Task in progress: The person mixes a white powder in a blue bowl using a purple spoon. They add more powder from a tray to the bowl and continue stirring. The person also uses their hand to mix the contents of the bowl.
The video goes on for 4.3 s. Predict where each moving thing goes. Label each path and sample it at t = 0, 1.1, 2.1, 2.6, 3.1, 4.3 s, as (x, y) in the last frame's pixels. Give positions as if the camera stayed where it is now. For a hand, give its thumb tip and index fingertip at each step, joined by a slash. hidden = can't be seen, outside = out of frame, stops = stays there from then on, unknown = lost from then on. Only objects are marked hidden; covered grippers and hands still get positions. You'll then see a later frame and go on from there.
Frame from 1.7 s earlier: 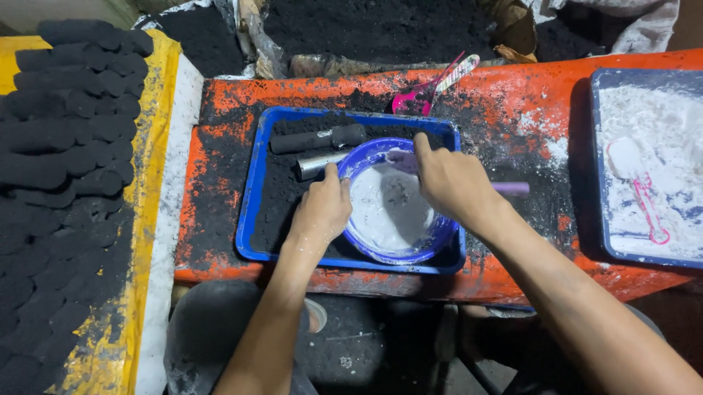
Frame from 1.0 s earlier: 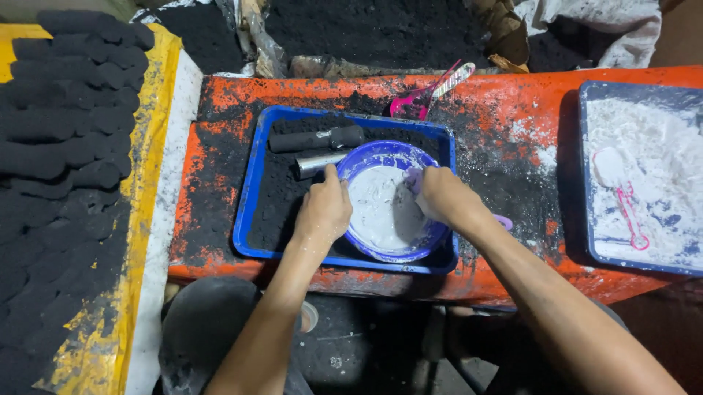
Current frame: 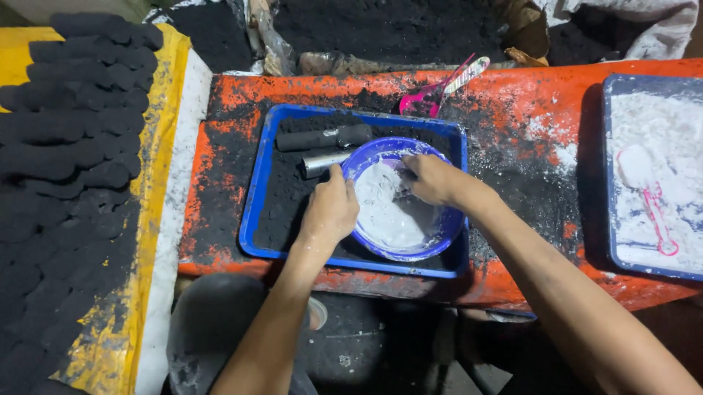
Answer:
purple plastic spoon: (434, 184) (432, 184) (430, 190) (449, 169) (461, 174) (474, 172)
right hand: (404, 182)/(405, 177) (385, 175)/(387, 180) (415, 203)/(395, 173) (431, 184)/(420, 162) (429, 199)/(448, 188) (443, 173)/(428, 142)

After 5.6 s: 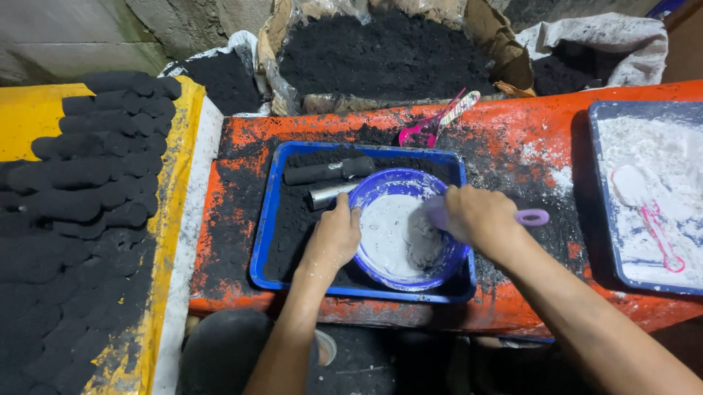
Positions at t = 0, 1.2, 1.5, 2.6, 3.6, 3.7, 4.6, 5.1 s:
purple plastic spoon: (481, 215) (447, 210) (433, 202) (435, 227) (460, 220) (459, 221) (444, 218) (436, 218)
right hand: (453, 212)/(455, 205) (419, 214)/(410, 188) (407, 214)/(395, 187) (399, 229)/(398, 227) (442, 209)/(445, 205) (437, 210)/(444, 205) (423, 230)/(425, 220) (419, 233)/(415, 225)

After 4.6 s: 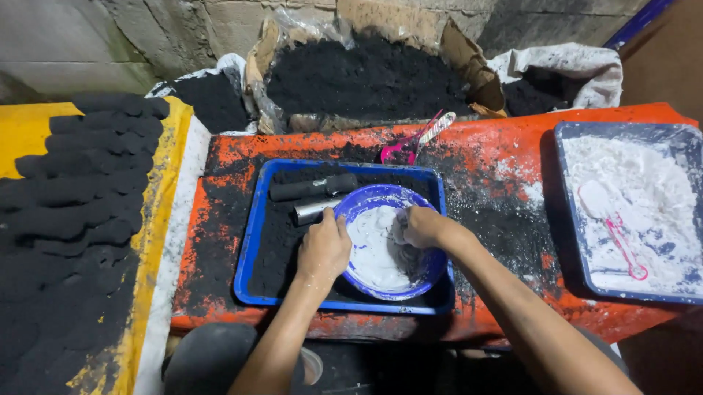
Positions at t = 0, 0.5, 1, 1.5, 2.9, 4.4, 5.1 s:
purple plastic spoon: (423, 230) (415, 231) (412, 238) (435, 221) (454, 213) (471, 196) (485, 201)
left hand: (339, 218)/(330, 213) (341, 217)/(331, 213) (338, 217)/(329, 213) (341, 217)/(334, 214) (339, 218)/(335, 220) (419, 277)/(381, 209) (421, 267)/(387, 225)
right hand: (403, 242)/(405, 233) (399, 245)/(395, 238) (382, 251)/(371, 240) (417, 228)/(394, 214) (418, 238)/(441, 220) (430, 207)/(439, 193) (453, 213)/(449, 193)

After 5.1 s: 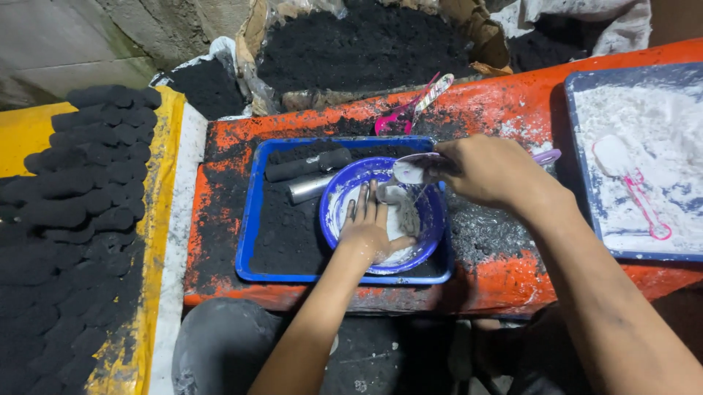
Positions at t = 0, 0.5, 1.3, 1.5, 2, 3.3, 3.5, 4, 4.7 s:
purple plastic spoon: (475, 163) (466, 165) (466, 162) (466, 164) (465, 162) (454, 171) (450, 176) (453, 167) (447, 170)
left hand: (417, 237)/(384, 197) (365, 220)/(370, 201) (414, 239)/(388, 204) (410, 236)/(388, 205) (373, 197)/(366, 181) (400, 241)/(372, 223) (404, 245)/(370, 247) (414, 254)/(410, 241) (411, 250)/(409, 238)
right hand: (441, 179)/(438, 158) (433, 182)/(429, 165) (435, 178)/(433, 159) (436, 179)/(434, 162) (440, 179)/(434, 162) (426, 186)/(423, 172) (421, 189)/(416, 175) (421, 177)/(423, 161) (415, 179)/(419, 164)

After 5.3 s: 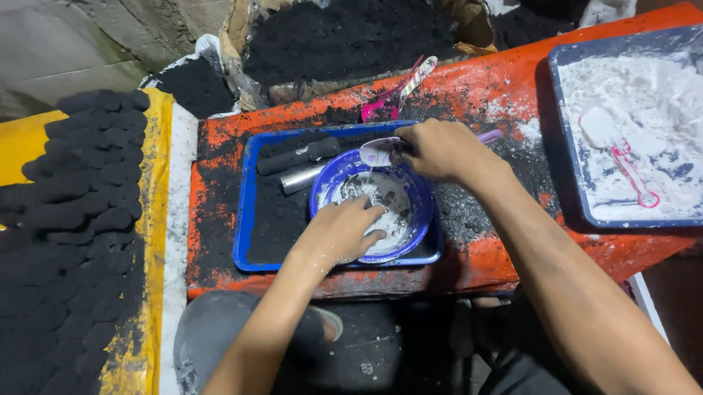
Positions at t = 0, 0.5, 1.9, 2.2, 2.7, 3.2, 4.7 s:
purple plastic spoon: (428, 145) (430, 145) (432, 145) (435, 142) (429, 143) (428, 143) (414, 141)
left hand: (380, 234)/(384, 213) (398, 224)/(389, 211) (404, 220)/(392, 211) (379, 213)/(377, 199) (406, 229)/(393, 214) (404, 227)/(391, 220) (388, 231)/(376, 203)

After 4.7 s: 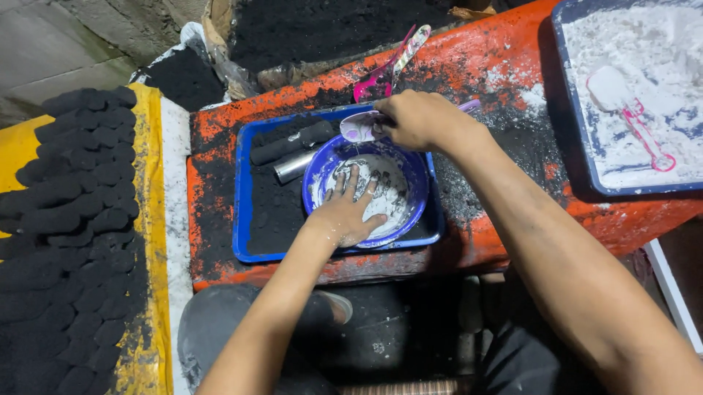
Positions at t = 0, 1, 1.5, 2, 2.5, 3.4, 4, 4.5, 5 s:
left hand: (386, 213)/(373, 185) (381, 196)/(385, 172) (397, 215)/(386, 191) (396, 212)/(387, 188) (393, 202)/(388, 189) (391, 218)/(379, 191) (390, 217)/(379, 189) (365, 190)/(363, 169) (360, 196)/(358, 176)

